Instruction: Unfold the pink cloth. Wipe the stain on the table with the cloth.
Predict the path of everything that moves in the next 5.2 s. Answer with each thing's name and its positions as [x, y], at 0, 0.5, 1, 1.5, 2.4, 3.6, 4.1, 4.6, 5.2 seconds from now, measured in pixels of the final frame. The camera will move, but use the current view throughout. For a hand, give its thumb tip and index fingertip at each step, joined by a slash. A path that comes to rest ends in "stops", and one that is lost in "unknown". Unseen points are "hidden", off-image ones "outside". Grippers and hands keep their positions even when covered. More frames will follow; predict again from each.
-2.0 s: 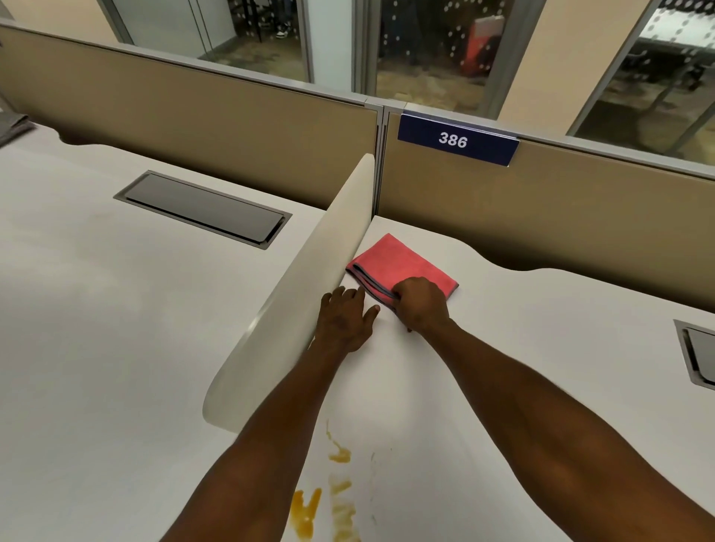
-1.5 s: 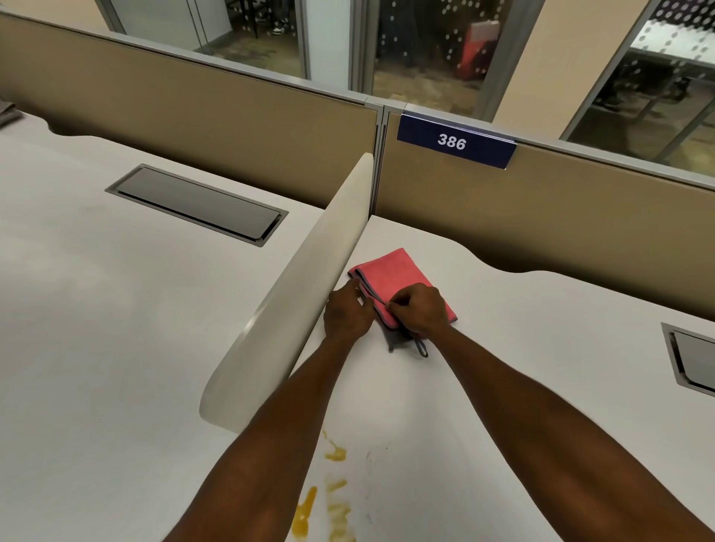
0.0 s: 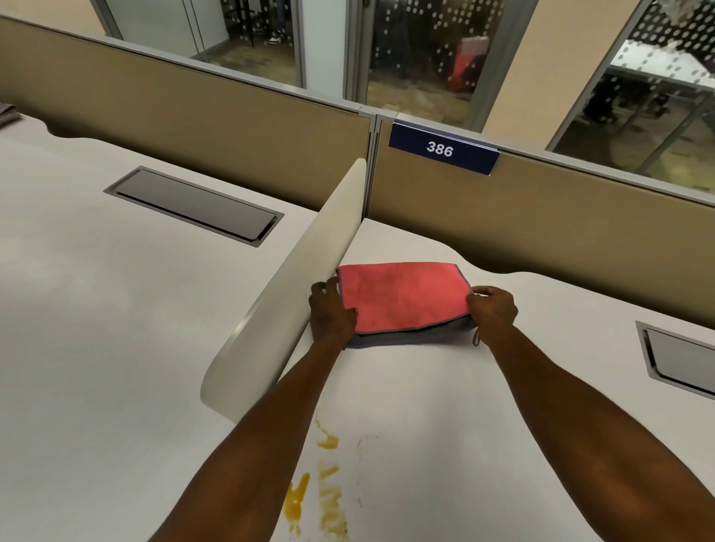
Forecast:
pink cloth with gray trim: [403, 300] [402, 297] [405, 304] [408, 320] [433, 346] [404, 414] [400, 406] [399, 425] [385, 421]
left hand: [360, 313]/[344, 284] [367, 324]/[362, 327] [363, 325]/[364, 326] [351, 333]/[343, 323] [376, 353]/[367, 348] [364, 447]/[347, 414] [314, 402]/[308, 391] [302, 437]/[296, 420] [280, 453]/[272, 435]
right hand: [472, 299]/[474, 293] [455, 332]/[452, 321] [462, 330]/[457, 323] [456, 342]/[483, 323] [455, 322]/[440, 309] [386, 396]/[384, 355] [375, 391]/[369, 373] [361, 436]/[365, 394] [364, 403]/[355, 411]

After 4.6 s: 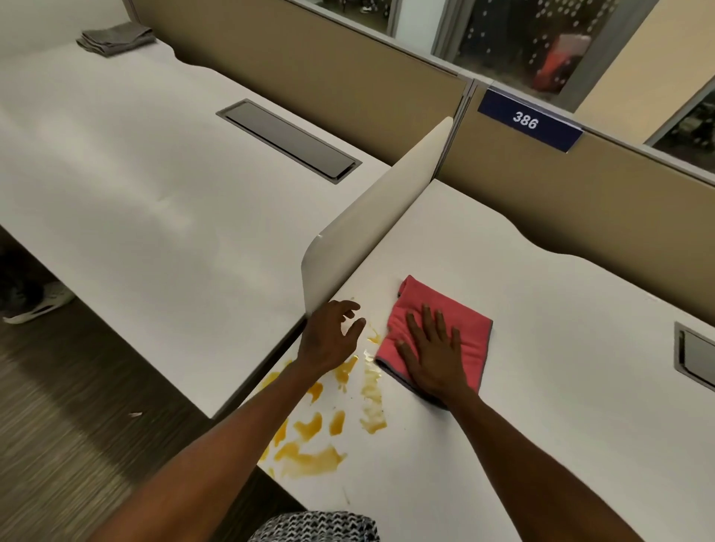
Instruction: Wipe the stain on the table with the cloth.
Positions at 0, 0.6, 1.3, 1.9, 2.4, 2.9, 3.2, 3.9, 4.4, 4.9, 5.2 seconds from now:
pink cloth with gray trim: [437, 340] [429, 329] [424, 355] [425, 379] [433, 391] [436, 418] [412, 423] [409, 406] [393, 383] [373, 341] [401, 346]
left hand: [362, 321]/[358, 309] [346, 323]/[342, 311] [321, 339]/[316, 326] [350, 382]/[342, 362] [317, 456]/[306, 426] [270, 415]/[263, 390] [258, 377]/[257, 360] [261, 356]/[262, 330] [255, 362]/[261, 331] stops
right hand: [404, 340]/[412, 312] [415, 311]/[404, 318] [404, 342]/[404, 318] [396, 373]/[406, 340] [399, 381]/[418, 353] [403, 402]/[426, 373] [387, 413]/[397, 379] [388, 395]/[391, 364] [373, 373]/[376, 344] [350, 333]/[356, 309] [380, 331]/[386, 310]

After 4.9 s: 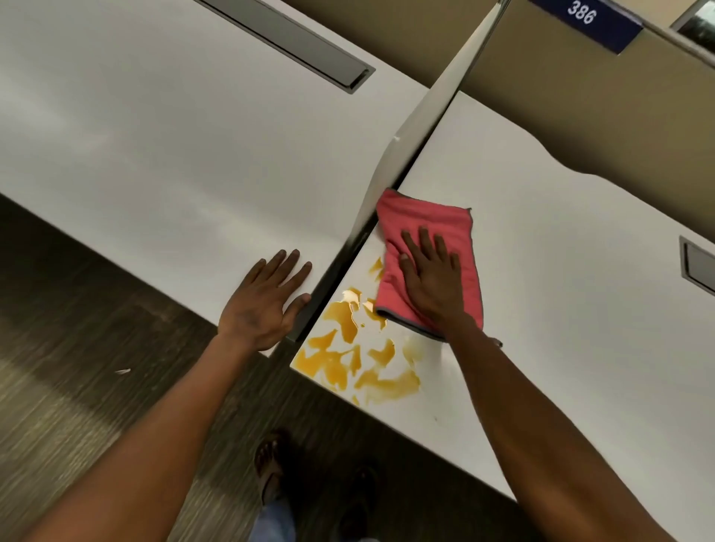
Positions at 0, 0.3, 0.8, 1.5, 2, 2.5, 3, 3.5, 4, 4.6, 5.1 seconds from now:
pink cloth with gray trim: [430, 265] [457, 268] [433, 278] [408, 275] [411, 282] [396, 297] [396, 302] [409, 353] [383, 356] [371, 352] [369, 349]
left hand: [303, 292]/[304, 260] [303, 290]/[305, 257] [305, 291]/[306, 258] [298, 301]/[306, 271] [299, 300]/[305, 270] [292, 309]/[295, 276] [295, 309]/[296, 277] [288, 313]/[292, 291] [286, 315]/[290, 290] [282, 319]/[288, 293] [274, 321]/[277, 290]
right hand: [406, 258]/[406, 233] [436, 254]/[436, 233] [418, 276]/[403, 252] [383, 268]/[377, 239] [391, 276]/[388, 250] [371, 284]/[366, 255] [373, 290]/[366, 262] [388, 355]/[378, 317] [365, 356]/[349, 326] [352, 352]/[342, 310] [346, 346]/[340, 303]

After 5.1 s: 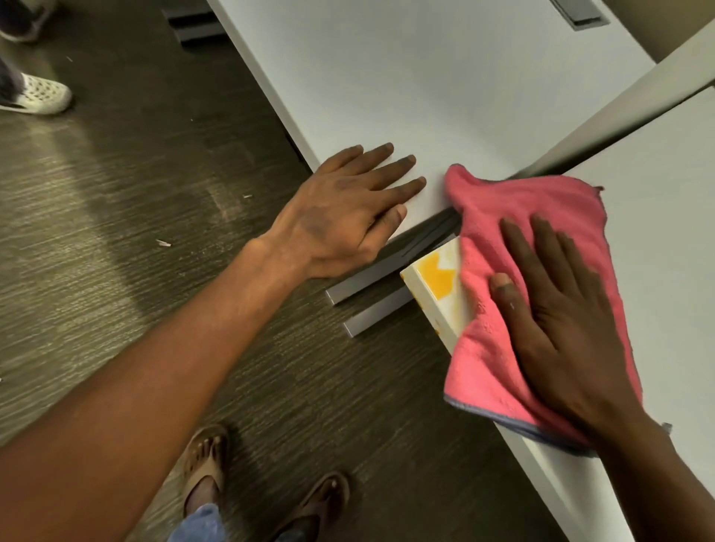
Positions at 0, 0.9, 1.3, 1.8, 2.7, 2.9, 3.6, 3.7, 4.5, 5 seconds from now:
pink cloth with gray trim: [538, 306] [519, 268] [517, 268] [508, 280] [531, 322] [502, 305] [513, 306] [516, 297] [464, 298] [472, 298]
left hand: [402, 205]/[417, 175] [412, 198]/[424, 146] [415, 201]/[426, 147] [412, 201]/[421, 150] [419, 200]/[425, 145] [417, 201]/[423, 146] stops
right hand: [508, 282]/[518, 220] [502, 246]/[504, 196] [497, 236]/[504, 188] [487, 242]/[503, 197] [517, 277]/[538, 230] [471, 276]/[490, 217] [500, 281]/[497, 225] [503, 265]/[505, 210] [388, 274]/[397, 264] [402, 286]/[426, 259]

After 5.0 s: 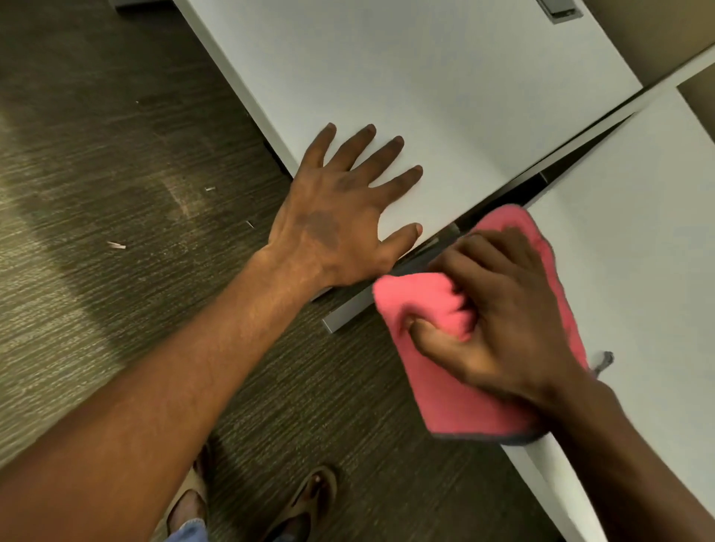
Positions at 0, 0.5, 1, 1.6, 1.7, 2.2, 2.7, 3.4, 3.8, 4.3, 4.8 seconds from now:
pink cloth with gray trim: [483, 331] [485, 330] [502, 341] [519, 346] [507, 339] [461, 328] [512, 358] [482, 331] [498, 349] [476, 336] [535, 370]
right hand: [409, 320]/[430, 286] [413, 309]/[432, 268] [425, 345]/[447, 259] [436, 367]/[472, 252] [417, 340]/[436, 244] [387, 293]/[373, 260] [459, 434]/[476, 336] [398, 313]/[402, 279] [446, 392]/[440, 312] [406, 316]/[404, 261] [481, 361]/[507, 283]

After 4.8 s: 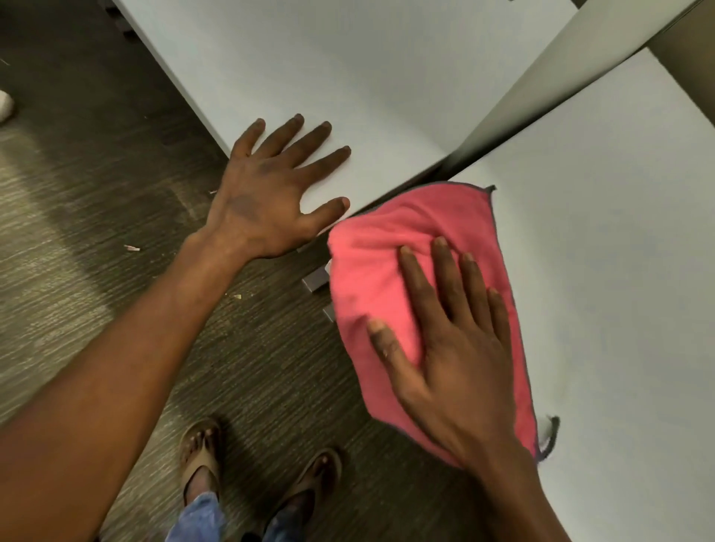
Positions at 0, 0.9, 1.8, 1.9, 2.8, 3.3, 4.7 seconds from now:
pink cloth with gray trim: [436, 318] [502, 327] [478, 357] [522, 400] [500, 312] [486, 295] [418, 267]
left hand: [340, 199]/[341, 146] [371, 193]/[349, 145] [375, 198]/[372, 148] [372, 197]/[371, 147] [352, 186]/[367, 154] [331, 189]/[360, 171] [330, 185]/[353, 134]
right hand: [384, 312]/[414, 243] [476, 298]/[513, 256] [441, 383]/[467, 312] [480, 416]/[501, 346] [461, 274]/[493, 223] [459, 271]/[474, 214] [388, 238]/[427, 186]

